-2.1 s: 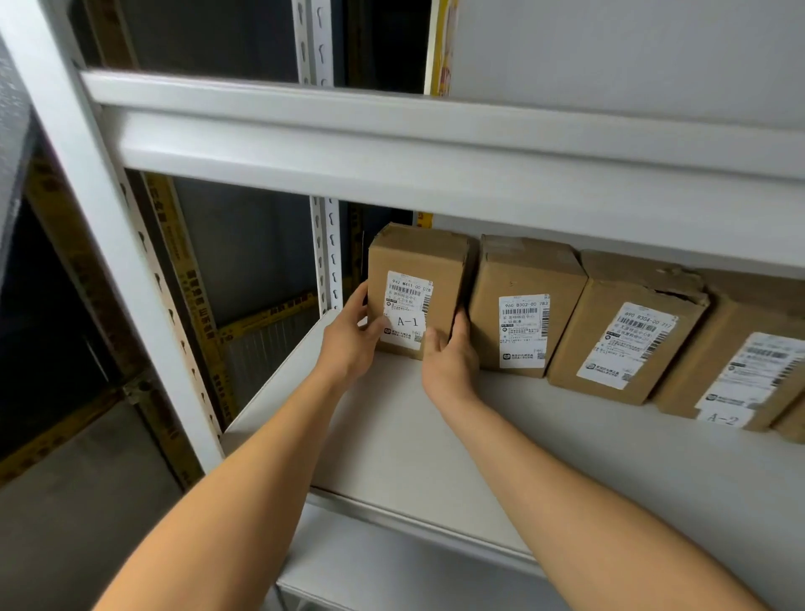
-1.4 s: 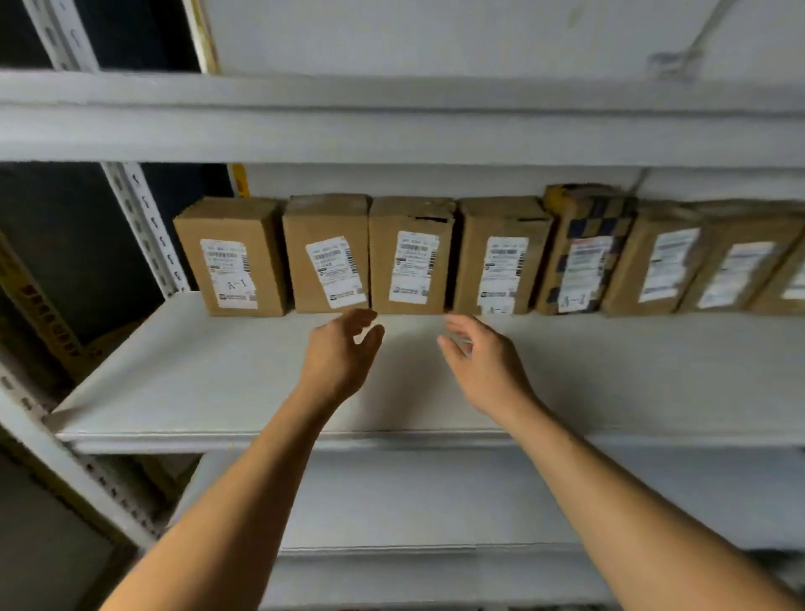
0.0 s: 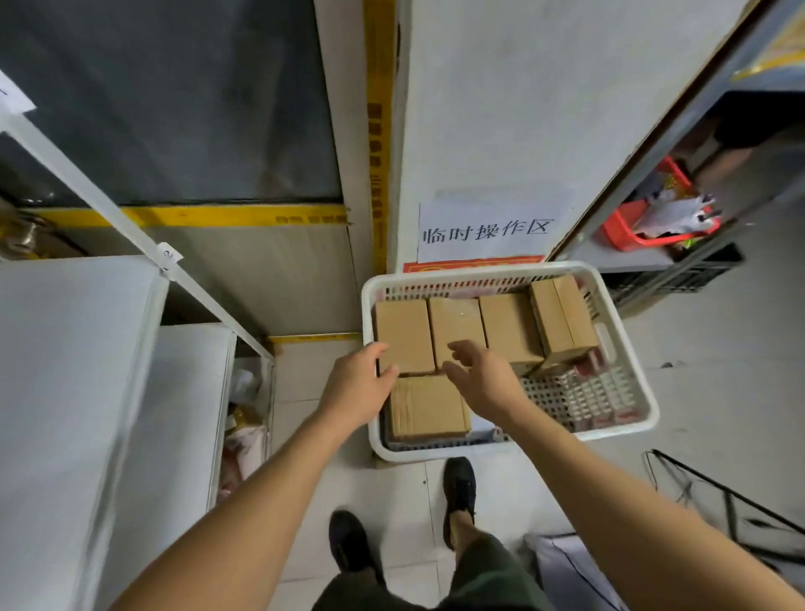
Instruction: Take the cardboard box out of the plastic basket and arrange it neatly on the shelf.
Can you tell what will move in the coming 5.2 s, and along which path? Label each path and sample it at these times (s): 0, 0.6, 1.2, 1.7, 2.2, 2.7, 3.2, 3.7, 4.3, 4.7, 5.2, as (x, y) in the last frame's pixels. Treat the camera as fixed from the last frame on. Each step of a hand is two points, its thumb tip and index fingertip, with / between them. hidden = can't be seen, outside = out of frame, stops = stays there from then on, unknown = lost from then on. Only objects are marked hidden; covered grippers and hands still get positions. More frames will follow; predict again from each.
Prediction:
worn cardboard box with printed A-2 tag: (428, 407) (428, 407) (431, 407) (451, 357) (451, 270) (457, 271) (455, 265) (421, 248) (274, 243) outside hidden
left hand: (397, 364)/(387, 343) (428, 393)/(399, 381) (414, 401)/(396, 392) (429, 347)/(400, 332) (455, 282)/(390, 225) (443, 336)/(482, 255) (430, 233)/(404, 234) (395, 256)/(382, 225) (242, 269)/(187, 227) outside unknown
right hand: (443, 361)/(449, 342) (460, 391)/(470, 379) (453, 397)/(457, 382) (488, 353)/(484, 337) (503, 278)/(496, 264) (495, 216)/(467, 264) (495, 262)/(475, 244) (461, 247)/(444, 226) (332, 231)/(298, 186) (18, 373)/outside unknown

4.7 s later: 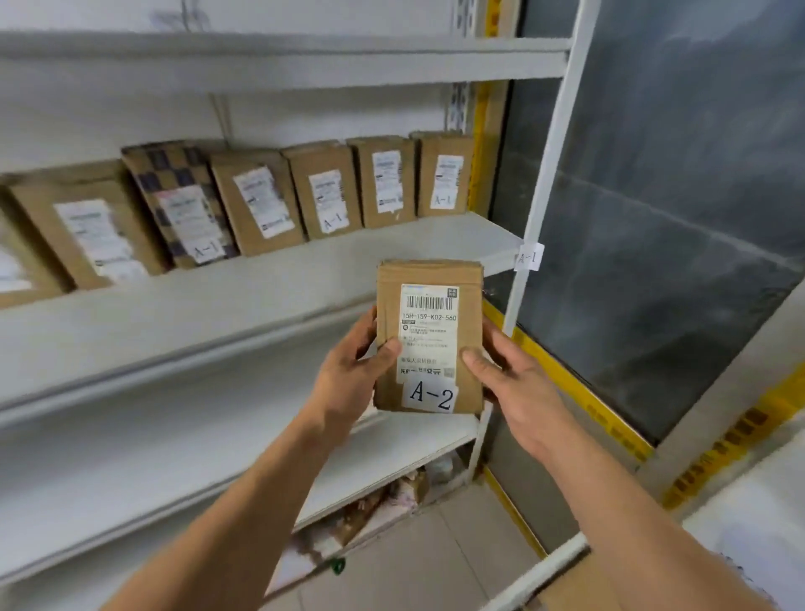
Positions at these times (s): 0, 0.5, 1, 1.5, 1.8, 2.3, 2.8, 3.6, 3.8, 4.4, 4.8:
worn cardboard box with printed A-2 tag: (429, 338) (164, 291) outside outside outside outside outside outside outside hidden hidden
left hand: (392, 344)/(394, 307) (120, 309)/(105, 264) outside outside outside outside outside outside outside (341, 321)/(347, 303) (504, 446)/(515, 424)
right hand: (465, 353)/(477, 311) (215, 301)/(210, 252) (19, 313)/outside outside outside outside outside outside (22, 316)/(42, 297) (392, 337)/(410, 320) (542, 495)/(570, 487)

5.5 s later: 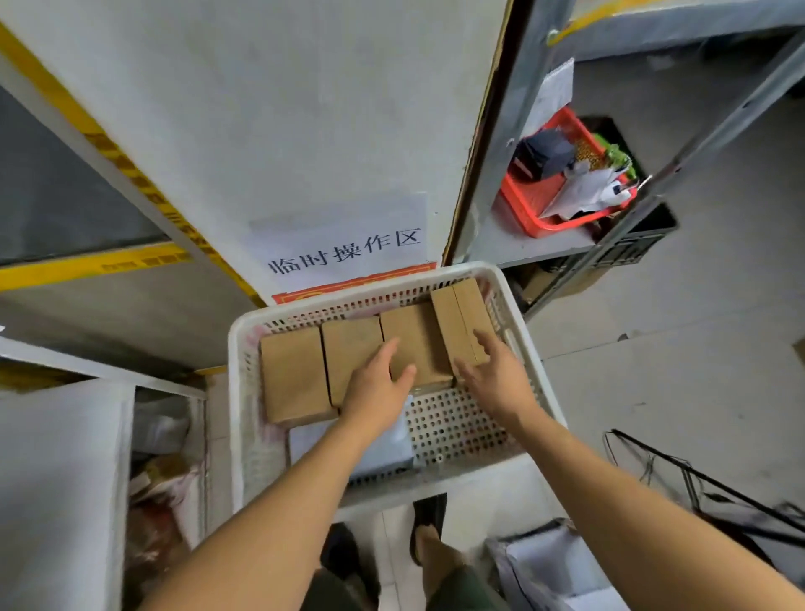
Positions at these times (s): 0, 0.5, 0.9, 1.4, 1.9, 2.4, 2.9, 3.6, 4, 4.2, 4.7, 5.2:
cardboard box with handwritten A-2 label: (463, 322) (463, 320) (468, 314) (413, 310) (293, 340) (28, 399) outside hidden hidden hidden hidden hidden
left hand: (415, 362)/(398, 335) (444, 332)/(436, 322) (441, 331)/(442, 320) (391, 325)/(390, 323) (261, 358)/(247, 320) outside outside unknown
right hand: (452, 357)/(473, 325) (446, 360)/(502, 324) (448, 356)/(504, 323) (437, 353)/(450, 322) (331, 357)/(332, 314) (100, 379)/(80, 336) outside unknown

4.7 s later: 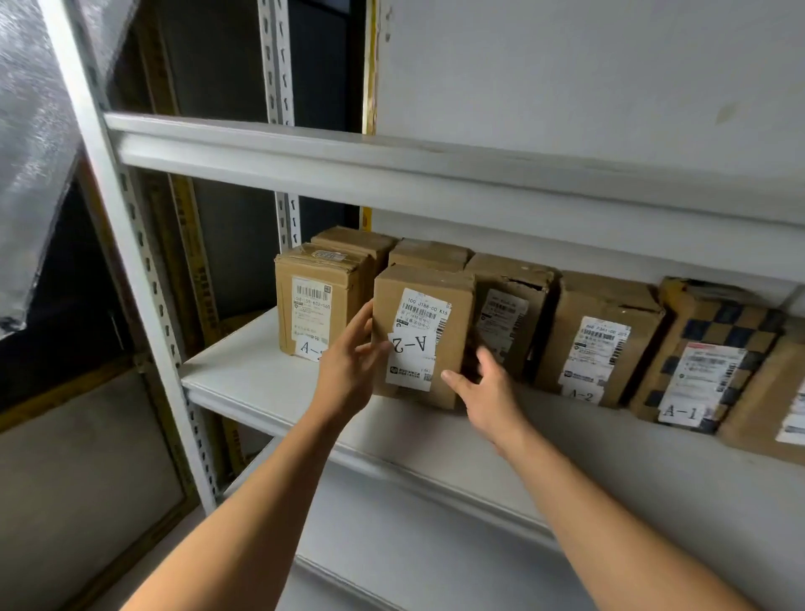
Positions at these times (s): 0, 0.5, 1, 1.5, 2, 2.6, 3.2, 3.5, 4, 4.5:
cardboard box with handwritten A-2 label: (421, 336) (404, 322) (407, 320) (399, 318) stops
left hand: (385, 342)/(378, 297) (364, 327)/(358, 299) (364, 329)/(355, 303) (448, 393)/(444, 380) outside unknown
right hand: (442, 372)/(466, 345) (419, 358)/(436, 339) (413, 354)/(444, 338) (520, 432)/(530, 406) outside unknown

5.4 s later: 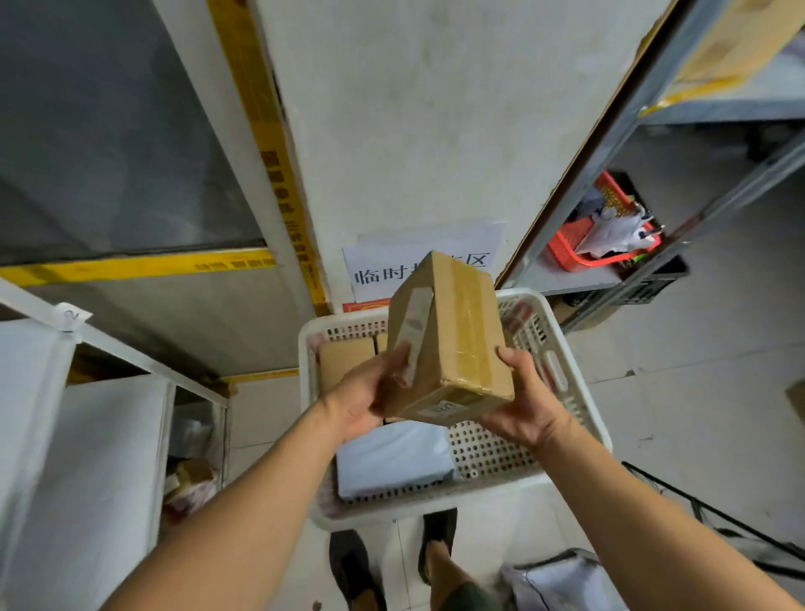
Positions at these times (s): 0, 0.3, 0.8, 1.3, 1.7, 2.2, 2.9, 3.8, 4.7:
cardboard box with orange-marked label: (447, 340) (403, 336) (327, 384) (198, 303) outside hidden hidden hidden hidden
left hand: (409, 345)/(423, 353) (370, 351)/(380, 339) (277, 389)/(290, 325) (161, 398)/(128, 386) outside unknown
right hand: (483, 353)/(445, 348) (459, 345)/(443, 324) (360, 313)/(352, 327) (254, 323)/(258, 301) outside unknown

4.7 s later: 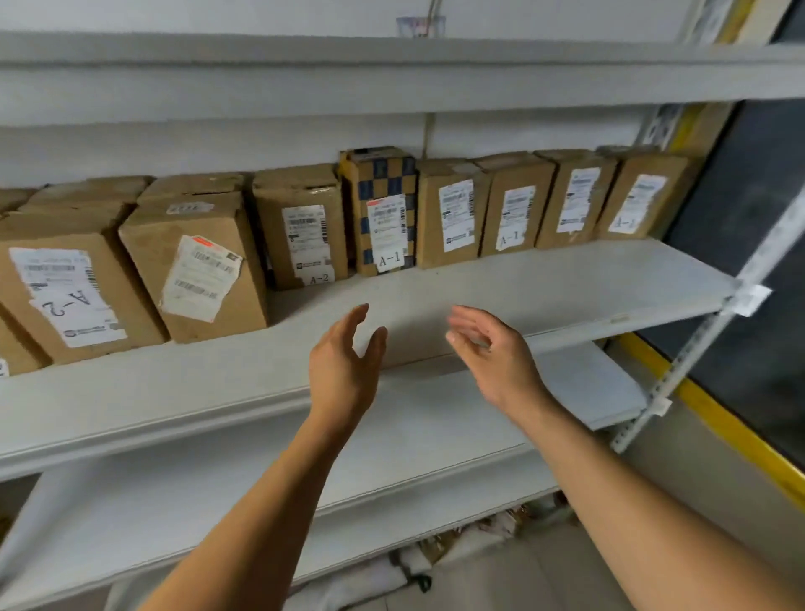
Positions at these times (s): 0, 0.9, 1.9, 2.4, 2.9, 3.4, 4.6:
left hand: (384, 328)/(366, 306) outside outside outside outside outside outside
right hand: (450, 338)/(451, 312) outside outside outside outside outside outside

